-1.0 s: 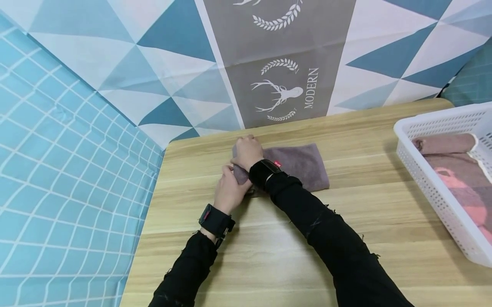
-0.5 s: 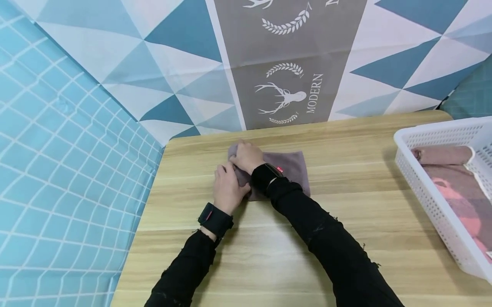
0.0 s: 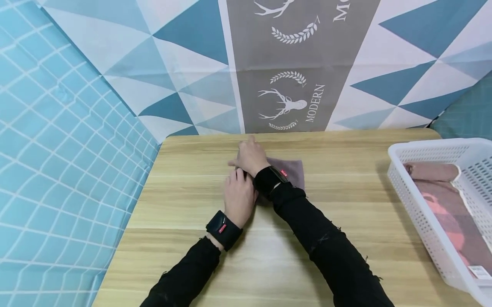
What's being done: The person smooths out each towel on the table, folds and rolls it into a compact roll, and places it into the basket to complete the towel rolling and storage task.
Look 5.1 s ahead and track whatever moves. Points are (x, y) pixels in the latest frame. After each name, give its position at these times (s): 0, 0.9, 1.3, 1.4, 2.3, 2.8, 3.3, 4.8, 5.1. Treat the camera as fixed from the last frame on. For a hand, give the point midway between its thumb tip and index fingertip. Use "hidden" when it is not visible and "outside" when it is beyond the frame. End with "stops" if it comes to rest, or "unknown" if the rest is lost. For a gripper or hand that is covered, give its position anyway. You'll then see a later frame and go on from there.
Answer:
gray-purple towel: (286, 170) (261, 176) (267, 173) (269, 174) (284, 167) (286, 168) (291, 178) (293, 186) (293, 180)
left hand: (247, 182) (253, 175) (260, 176) (263, 177) (280, 174) (291, 181) (281, 183) (277, 192) (275, 184)
right hand: (229, 155) (249, 156) (263, 157) (266, 158) (287, 158) (285, 151) (286, 160) (303, 179) (304, 175)

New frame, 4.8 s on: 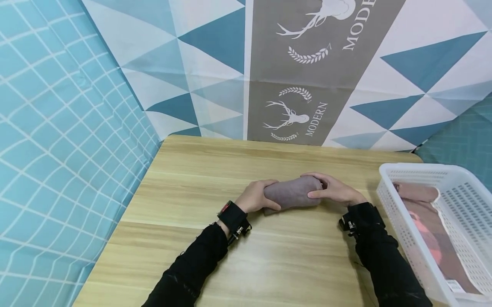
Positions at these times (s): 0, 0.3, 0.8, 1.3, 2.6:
gray-purple towel: (293, 193) (294, 187) (311, 180) (353, 179) (478, 209)
left hand: (278, 197) (277, 189) (294, 181) (333, 178) (452, 201)
right hand: (302, 186) (304, 182) (326, 171) (377, 162) unknown

